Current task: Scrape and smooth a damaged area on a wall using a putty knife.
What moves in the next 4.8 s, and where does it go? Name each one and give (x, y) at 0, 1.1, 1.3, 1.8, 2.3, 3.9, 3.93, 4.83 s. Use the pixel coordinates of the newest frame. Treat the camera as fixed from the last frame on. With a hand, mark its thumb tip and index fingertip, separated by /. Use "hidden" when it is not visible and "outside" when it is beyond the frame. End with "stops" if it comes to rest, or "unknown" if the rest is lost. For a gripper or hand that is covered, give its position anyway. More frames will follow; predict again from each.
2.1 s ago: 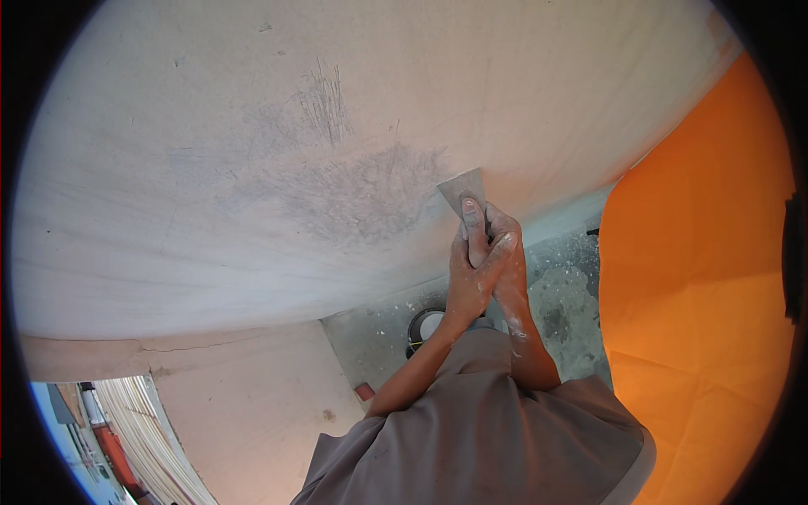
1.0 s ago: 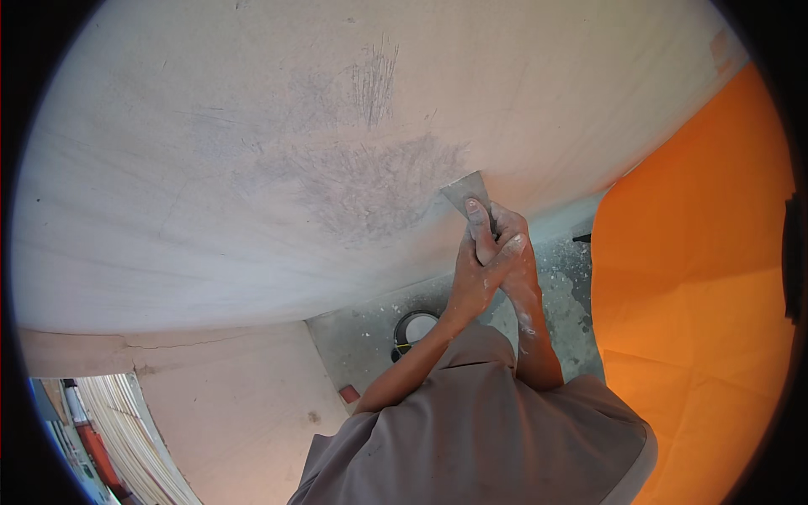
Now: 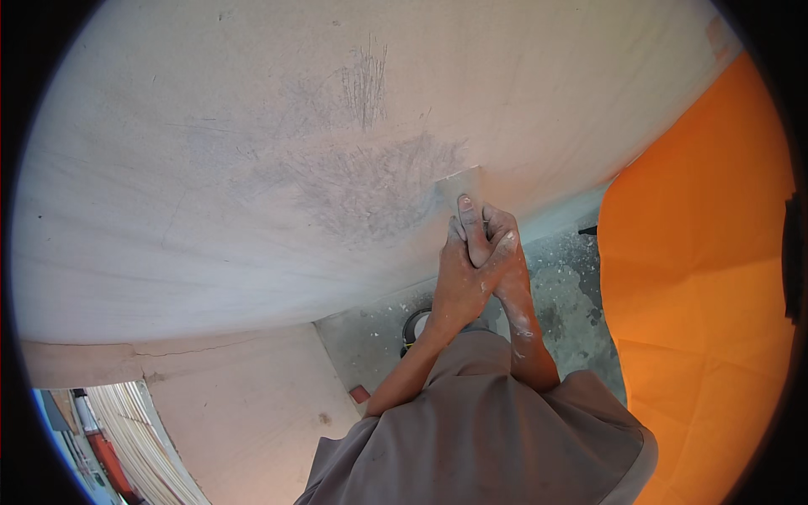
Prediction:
metal putty knife: (465, 198) (483, 233) (511, 213) (507, 185) (487, 173) (559, 208) (563, 198) (464, 232)
left hand: (512, 240)/(492, 230) (485, 277)/(472, 231) (458, 267)/(453, 245) (401, 295)/(400, 285) (399, 311)/(398, 304) (410, 223)/(418, 195) (413, 233)/(417, 203) (344, 285)/(336, 260)
right hand: (466, 199)/(466, 237) (487, 253)/(482, 260) (522, 234)/(509, 242) (512, 196)/(505, 227) (492, 178)/(493, 219) (536, 230)/(540, 186) (545, 231)/(544, 189) (470, 245)/(482, 245)

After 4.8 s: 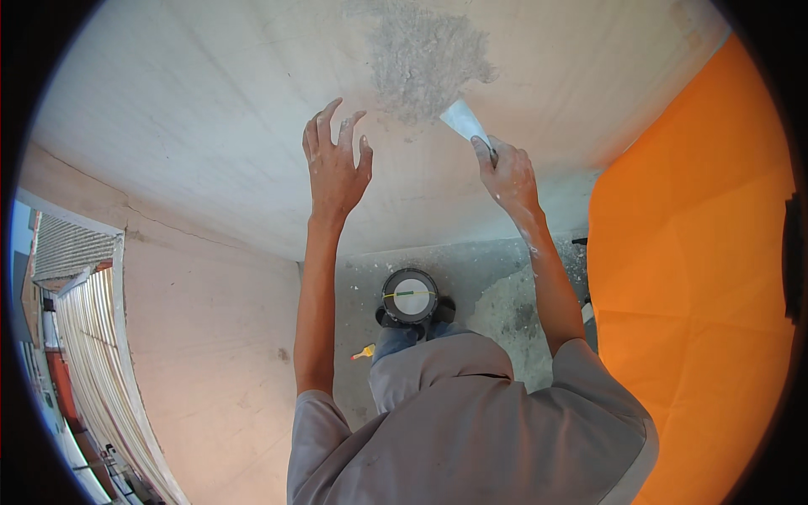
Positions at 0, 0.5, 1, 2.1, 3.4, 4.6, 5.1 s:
metal putty knife: (475, 133) (482, 113) (472, 130) (447, 115) (453, 114) (454, 125) (449, 131)
left hand: (366, 139)/(369, 110) (373, 144)/(380, 131) (382, 145)/(391, 135) (452, 116)/(455, 118) (453, 110)/(456, 116) (455, 120)/(458, 125) (451, 127)/(455, 134)
right hand: (479, 140)/(488, 151) (483, 127)/(489, 154) (472, 136)/(475, 161) (447, 130)/(443, 147) (449, 128)/(432, 150) (456, 132)/(439, 161) (454, 139)/(434, 170)

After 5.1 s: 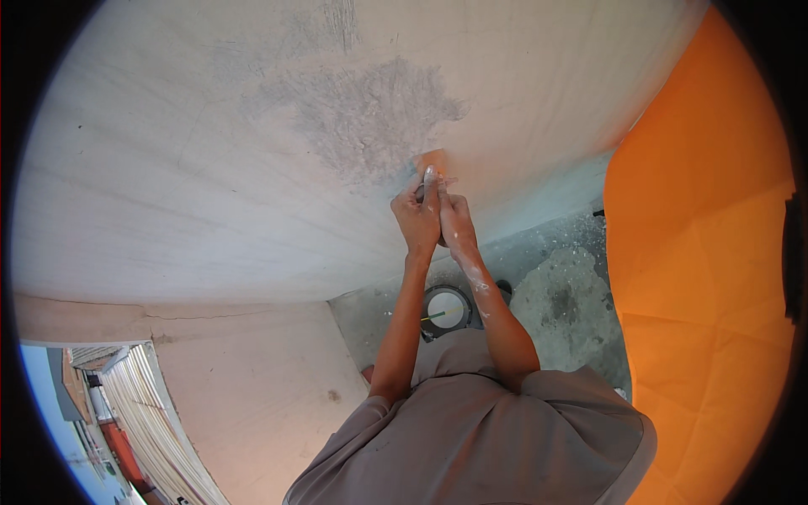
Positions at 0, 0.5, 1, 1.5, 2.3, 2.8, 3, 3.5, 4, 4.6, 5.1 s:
metal putty knife: (434, 173) (441, 162) (438, 161) (424, 163) (444, 159) (444, 187) (443, 187) (444, 185) (448, 185) (445, 185) (438, 188)
left hand: (434, 173)/(441, 175) (440, 162)/(448, 166) (435, 159)/(440, 162) (426, 161)/(425, 171) (446, 160)/(454, 168) (443, 184)/(452, 193) (442, 184)/(453, 193) (445, 182)/(451, 192) (445, 181)/(457, 193) (445, 183)/(457, 192) (439, 185)/(443, 193)
right hand: (441, 179)/(429, 216) (450, 169)/(433, 208) (442, 170)/(418, 202) (424, 174)/(400, 199) (451, 169)/(438, 201) (448, 192)/(444, 214) (448, 193)/(444, 217) (450, 192)/(433, 219) (452, 194)/(451, 219) (450, 192)/(452, 218) (445, 195)/(434, 227)

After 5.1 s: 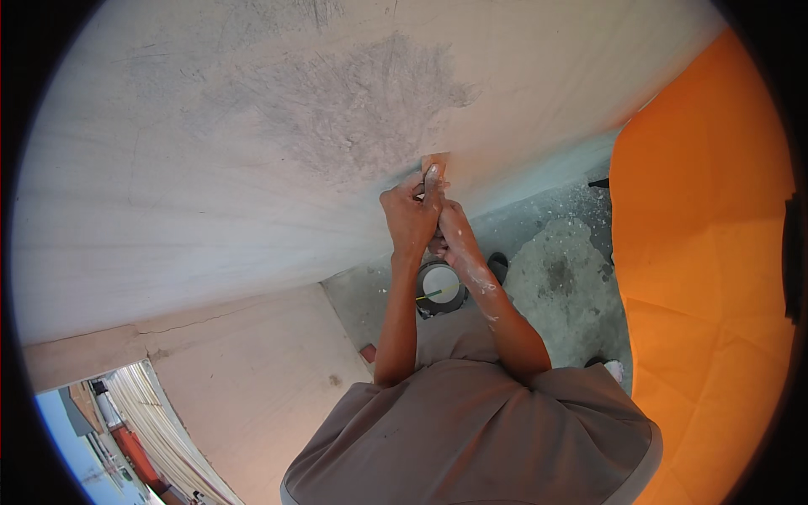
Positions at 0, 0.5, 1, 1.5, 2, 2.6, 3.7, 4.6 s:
right hand: (442, 182)/(430, 218) (441, 180)/(440, 201) (430, 189)/(415, 219) (436, 182)/(421, 214) (432, 190)/(414, 221) (423, 186)/(404, 210) (428, 183)/(410, 215) (440, 179)/(428, 216)

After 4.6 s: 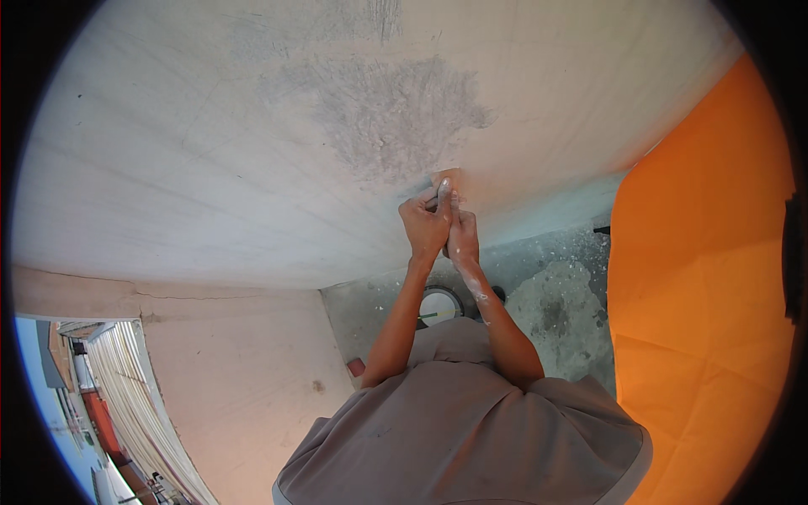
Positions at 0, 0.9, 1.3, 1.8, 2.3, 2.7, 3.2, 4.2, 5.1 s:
right hand: (453, 195)/(438, 228) (459, 189)/(446, 222) (447, 191)/(424, 219) (454, 195)/(443, 216) (459, 193)/(462, 220) (448, 195)/(423, 220) (455, 189)/(445, 219) (461, 191)/(455, 221) (443, 201)/(429, 235)

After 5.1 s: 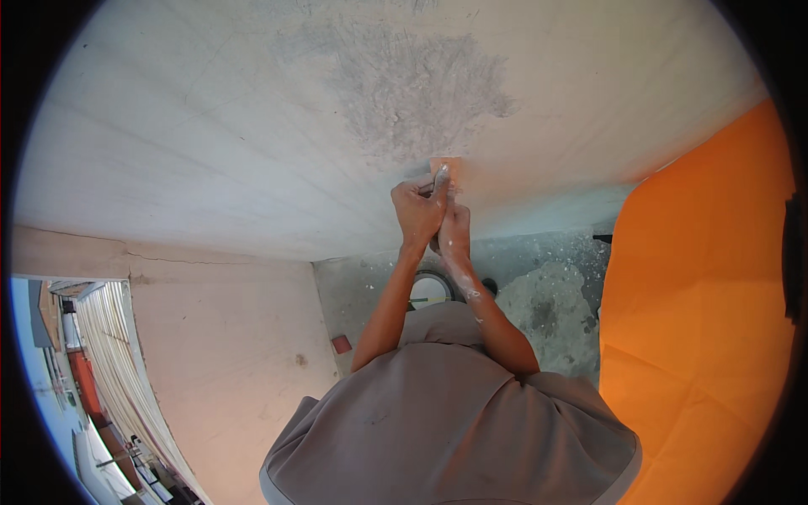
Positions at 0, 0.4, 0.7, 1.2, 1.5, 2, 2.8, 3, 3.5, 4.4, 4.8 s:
right hand: (449, 188)/(430, 222) (456, 183)/(453, 205) (454, 186)/(446, 211) (448, 185)/(432, 220) (456, 182)/(452, 213) (452, 189)/(440, 223) (446, 180)/(433, 221) (454, 175)/(440, 210) (441, 181)/(416, 204) (454, 175)/(444, 203) (452, 173)/(439, 206)

